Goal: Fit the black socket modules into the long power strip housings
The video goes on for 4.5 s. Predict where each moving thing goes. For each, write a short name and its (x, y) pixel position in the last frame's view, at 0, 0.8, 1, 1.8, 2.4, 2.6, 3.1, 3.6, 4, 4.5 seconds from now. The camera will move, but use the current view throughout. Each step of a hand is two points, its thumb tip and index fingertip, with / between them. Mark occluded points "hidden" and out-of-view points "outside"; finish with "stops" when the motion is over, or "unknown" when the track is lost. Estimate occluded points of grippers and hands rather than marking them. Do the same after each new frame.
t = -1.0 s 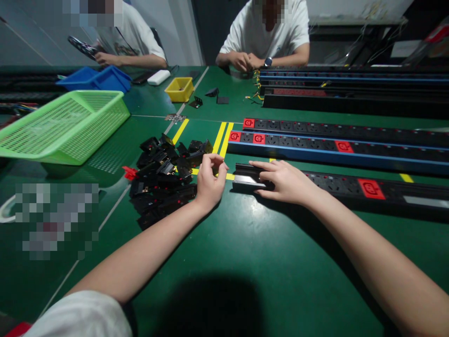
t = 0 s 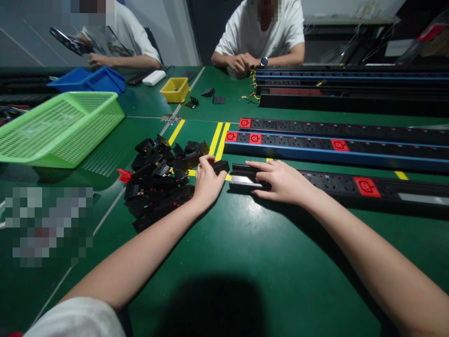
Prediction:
black socket module: (220, 168) (220, 159) (221, 160) (221, 168) (226, 174) (227, 174) (233, 173) (232, 172) (233, 173) (240, 173)
left hand: (221, 173)/(214, 160) (224, 163)/(214, 157) (224, 161)/(218, 155) (216, 157)/(219, 155) (223, 161)/(227, 163) (222, 161)/(226, 164) (230, 165)/(230, 160) (234, 170)/(228, 156) (234, 170)/(229, 156) (241, 177)/(235, 159)
right hand: (257, 193)/(262, 188) (257, 193)/(261, 188) (257, 193)/(261, 188) (256, 193)/(262, 188) (257, 192)/(260, 187) (257, 192)/(260, 188) (256, 192)/(255, 181) (255, 191)/(251, 166) stops

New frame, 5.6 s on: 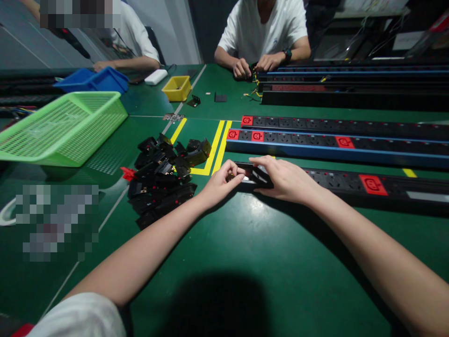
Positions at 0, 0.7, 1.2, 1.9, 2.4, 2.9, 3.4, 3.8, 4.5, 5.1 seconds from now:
black socket module: (205, 148) (205, 148) (205, 148) (205, 148) (205, 148) (208, 145) (208, 146) (206, 147) (210, 149) (218, 154)
left hand: (244, 176)/(234, 177) (243, 175)/(233, 172) (239, 171)/(229, 171) (236, 168)/(228, 169) (224, 161)/(221, 155) (219, 160)/(213, 144) (218, 161)/(214, 147) (218, 161)/(211, 143) (219, 162)/(216, 148) (222, 164)/(224, 150)
right hand: (259, 188)/(251, 162) (258, 188)/(251, 161) (258, 189)/(253, 174) (253, 188)/(264, 171) (253, 188)/(263, 174) stops

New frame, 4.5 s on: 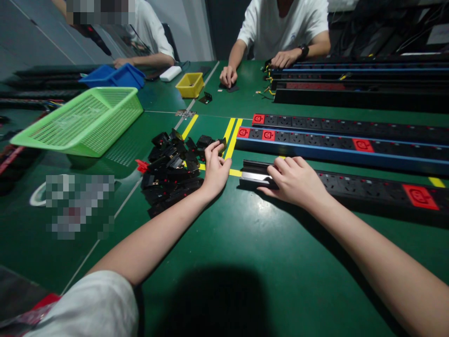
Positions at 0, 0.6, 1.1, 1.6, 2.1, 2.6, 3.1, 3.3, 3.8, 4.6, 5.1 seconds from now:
black socket module: (220, 146) (229, 151) (226, 148) (226, 148) (235, 155) (237, 158) (234, 155) (233, 155) (232, 164) (238, 166) (243, 168)
left hand: (228, 160)/(226, 146) (231, 162)/(234, 148) (229, 164)/(225, 144) (236, 167)/(231, 146) (233, 164)/(234, 157) (240, 166)/(229, 155) (232, 155)/(221, 148) (227, 151)/(224, 145) (227, 153)/(233, 156) (232, 155)/(234, 158) (237, 160)/(241, 159)

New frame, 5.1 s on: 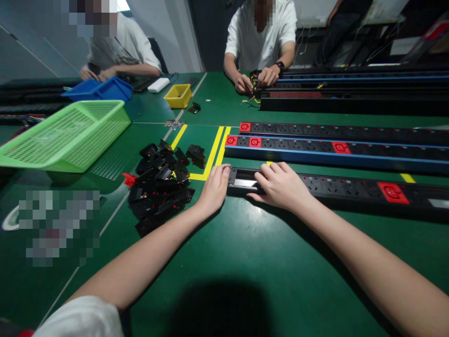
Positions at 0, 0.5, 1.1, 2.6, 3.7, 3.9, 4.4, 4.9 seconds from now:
black socket module: (231, 176) (232, 177) (238, 177) (258, 178) (258, 180) (259, 180) hidden hidden
left hand: (226, 168)/(230, 166) (231, 172)/(230, 163) (238, 176)/(235, 162) (242, 181)/(249, 180) (236, 175)/(234, 172) stops
right hand: (250, 193)/(261, 181) (249, 193)/(258, 172) (252, 194)/(255, 166) (255, 195)/(251, 166) (253, 195)/(249, 184) (253, 195)/(252, 184) (253, 194)/(258, 184) (252, 193)/(261, 185)

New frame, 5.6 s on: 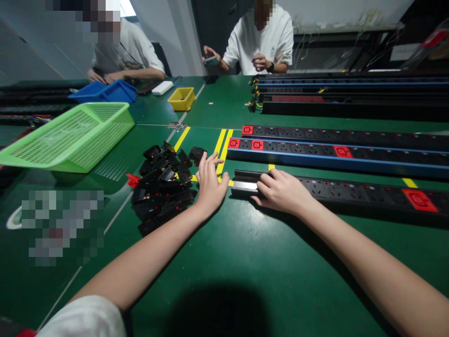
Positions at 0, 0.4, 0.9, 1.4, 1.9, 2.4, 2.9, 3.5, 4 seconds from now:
black socket module: (201, 160) (206, 163) (212, 167) (214, 166) (213, 165) (223, 168) (226, 170) (225, 168) (226, 174)
left hand: (224, 175)/(225, 164) (226, 176)/(225, 167) (226, 176)/(227, 168) (222, 175)/(222, 161) (222, 174)/(207, 154) (228, 178)/(222, 158) (230, 177)/(225, 157) (228, 171)/(219, 160) (229, 179)/(224, 162)

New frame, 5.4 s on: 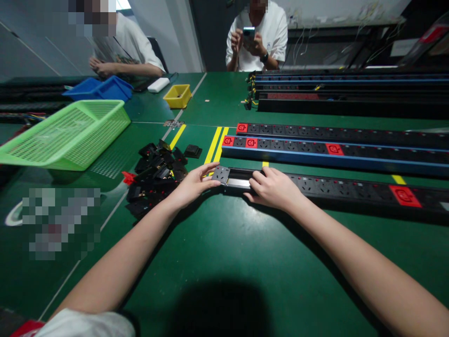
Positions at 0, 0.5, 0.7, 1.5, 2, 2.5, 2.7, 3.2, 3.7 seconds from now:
black socket module: (221, 175) (224, 176) (225, 176) (226, 177) (227, 176) (233, 177) (241, 178) (256, 179) (256, 179)
left hand: (223, 183)/(221, 163) (226, 184)/(224, 165) (225, 181)/(224, 165) (228, 177)/(224, 166) (228, 177)/(223, 166) (235, 178)/(225, 174) (236, 179)/(234, 177) (239, 182)/(246, 178) (239, 182)/(244, 180)
right hand: (247, 192)/(255, 186) (247, 192)/(250, 175) (247, 193)/(249, 167) (251, 194)/(249, 167) (252, 193)/(250, 169) (252, 193)/(250, 169) (252, 193)/(250, 169) (253, 193)/(247, 166) (253, 193)/(246, 168)

